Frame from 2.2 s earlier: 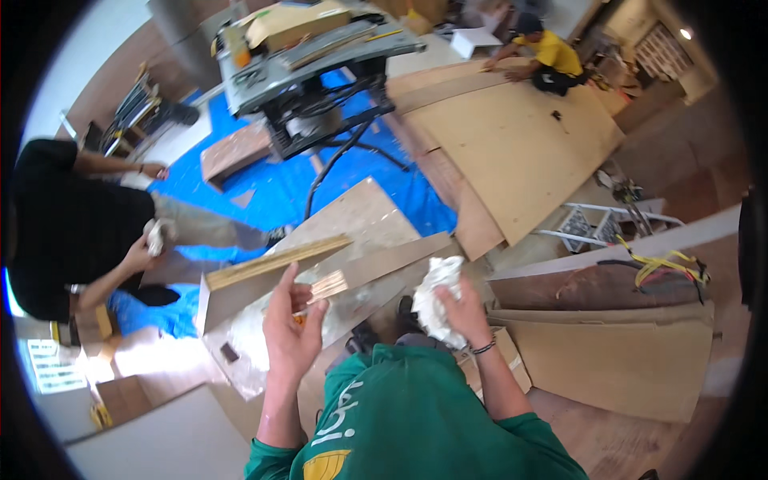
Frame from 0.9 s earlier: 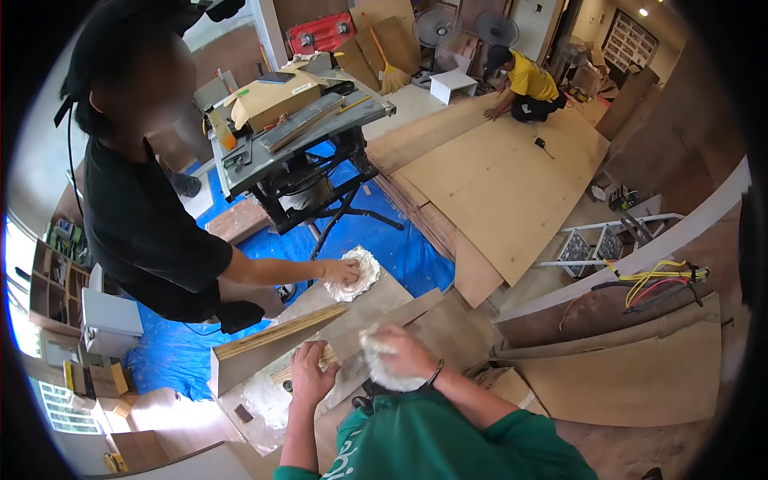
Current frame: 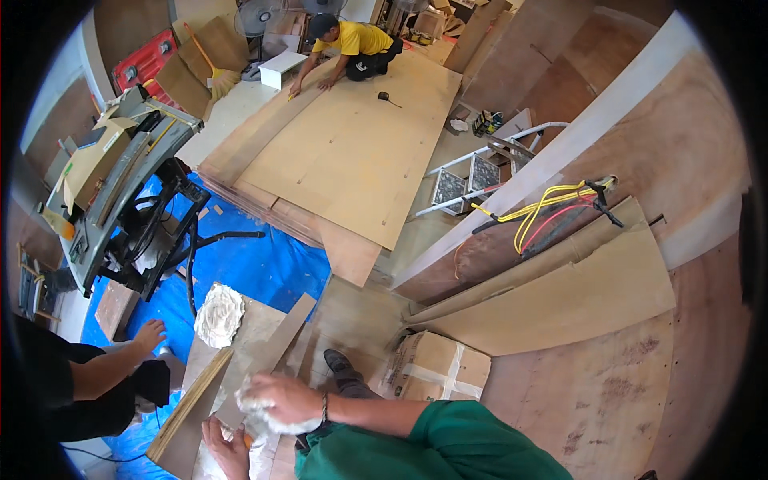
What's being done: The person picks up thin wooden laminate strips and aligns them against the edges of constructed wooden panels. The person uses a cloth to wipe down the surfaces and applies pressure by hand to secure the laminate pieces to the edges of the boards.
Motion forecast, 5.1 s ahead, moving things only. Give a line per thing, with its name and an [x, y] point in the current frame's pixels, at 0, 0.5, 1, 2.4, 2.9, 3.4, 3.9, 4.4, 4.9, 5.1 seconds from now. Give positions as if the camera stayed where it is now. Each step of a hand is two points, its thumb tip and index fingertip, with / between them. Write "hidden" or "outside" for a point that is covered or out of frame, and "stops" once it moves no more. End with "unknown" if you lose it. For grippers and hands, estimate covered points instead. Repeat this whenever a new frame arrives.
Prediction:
white wiping cloth: [271, 412] [288, 384] [306, 362] [179, 405] [153, 378] [248, 331] stops
left hand: [235, 431]/[214, 415] [243, 429]/[220, 410] [250, 418]/[225, 402] [166, 416]/[143, 405] [137, 384]/[121, 378] [183, 445]/[178, 438] [181, 438]/[184, 439] [193, 469]/[194, 469] [187, 450]/[185, 443] [193, 442]/[190, 434]
right hand: [269, 403]/[247, 393] [290, 376]/[273, 365] [300, 352]/[290, 342] [177, 367]/[146, 344] [154, 350]/[143, 331] [239, 302]/[234, 283] [71, 189]/[85, 158] [126, 220]/[133, 227] [238, 251]/[243, 255] [220, 245]/[225, 251]

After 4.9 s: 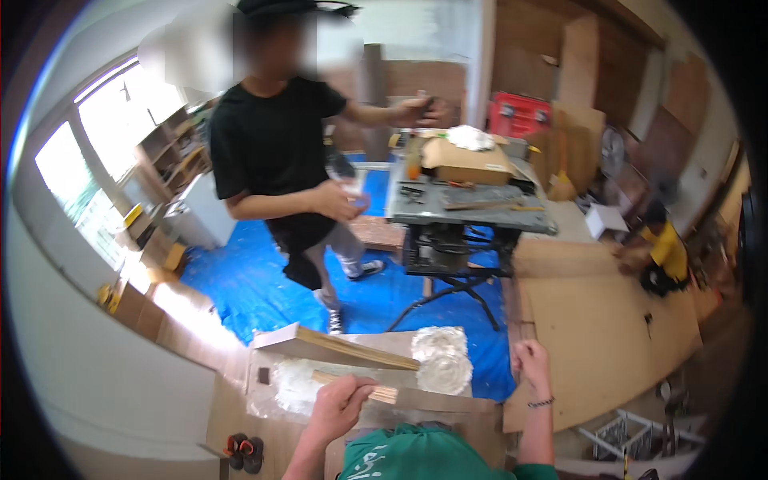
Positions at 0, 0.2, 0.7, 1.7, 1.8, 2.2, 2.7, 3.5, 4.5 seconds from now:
left hand: [368, 385]/[372, 382] [378, 388]/[384, 384] [377, 407]/[372, 412] [310, 388]/[307, 391] [311, 386]/[308, 389] [320, 381]/[319, 378] [324, 383]/[323, 380] [323, 412]/[322, 409] [325, 438]/[324, 439]
right hand: [518, 344]/[516, 348] [518, 331]/[515, 336] [490, 280]/[486, 287] unknown

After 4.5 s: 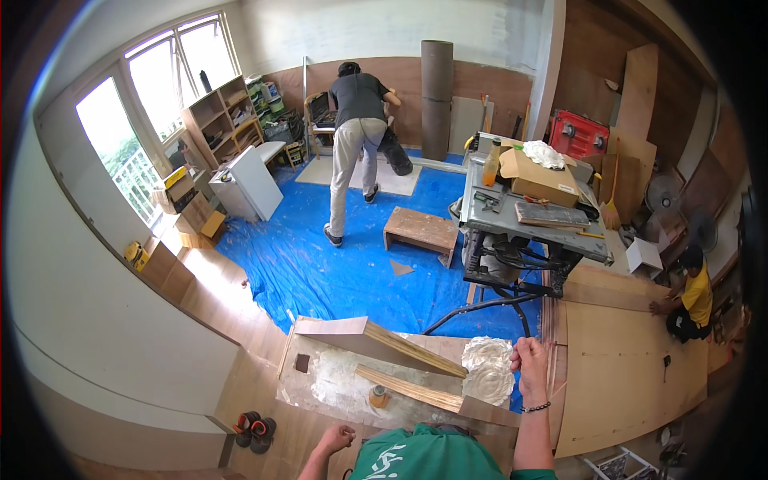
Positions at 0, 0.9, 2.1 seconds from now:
left hand: [355, 434]/[353, 435] [361, 408]/[356, 418] [370, 453]/[371, 447]
right hand: [522, 339]/[517, 350] [523, 348]/[524, 355] [394, 340]/[400, 344]

